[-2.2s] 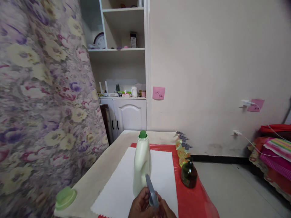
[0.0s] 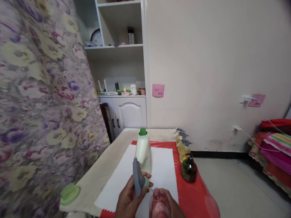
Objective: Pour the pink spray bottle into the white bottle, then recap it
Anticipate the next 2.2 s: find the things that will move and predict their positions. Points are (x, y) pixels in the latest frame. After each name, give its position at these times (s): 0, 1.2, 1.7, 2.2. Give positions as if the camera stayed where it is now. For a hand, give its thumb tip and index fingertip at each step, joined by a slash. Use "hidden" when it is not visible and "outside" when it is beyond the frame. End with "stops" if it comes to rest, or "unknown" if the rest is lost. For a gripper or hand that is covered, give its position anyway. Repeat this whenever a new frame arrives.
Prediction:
pink translucent spray bottle: (159, 206) hidden (163, 191) (162, 188)
grey and green trigger spray head: (139, 179) (117, 173) (117, 177) (117, 173)
left hand: (147, 185)/(146, 175) (114, 173)/(118, 173) (112, 186)/(117, 183) (112, 178)/(116, 176)

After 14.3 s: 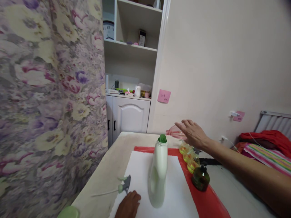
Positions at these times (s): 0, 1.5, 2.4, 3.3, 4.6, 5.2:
pink translucent spray bottle: (177, 132) (176, 132) (173, 131) (170, 134) (188, 165) (187, 202)
grey and green trigger spray head: (125, 183) (125, 183) (125, 183) (125, 183) (124, 178) (138, 177)
left hand: (139, 202)/(141, 198) (139, 204)/(140, 198) (138, 203)/(140, 199) (134, 198)/(137, 195) (122, 186)/(123, 179) (145, 186)/(140, 177)
right hand: (185, 137)/(176, 124) (187, 133)/(174, 124) (183, 130)/(170, 124) (174, 133)/(164, 128) (187, 175)/(186, 155) (186, 213)/(183, 185)

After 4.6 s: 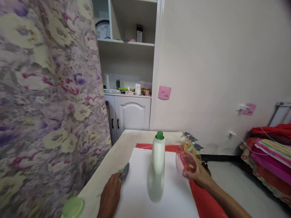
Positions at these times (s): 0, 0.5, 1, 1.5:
pink translucent spray bottle: (186, 162) (184, 198) (181, 204) (177, 210)
grey and green trigger spray head: (124, 173) (134, 173) (155, 174) (165, 186)
left hand: (122, 181)/(123, 174) (138, 182)/(135, 174) (161, 183)/(157, 174) (172, 195)/(168, 187)
right hand: (184, 172)/(185, 151) (183, 208)/(181, 181) unknown

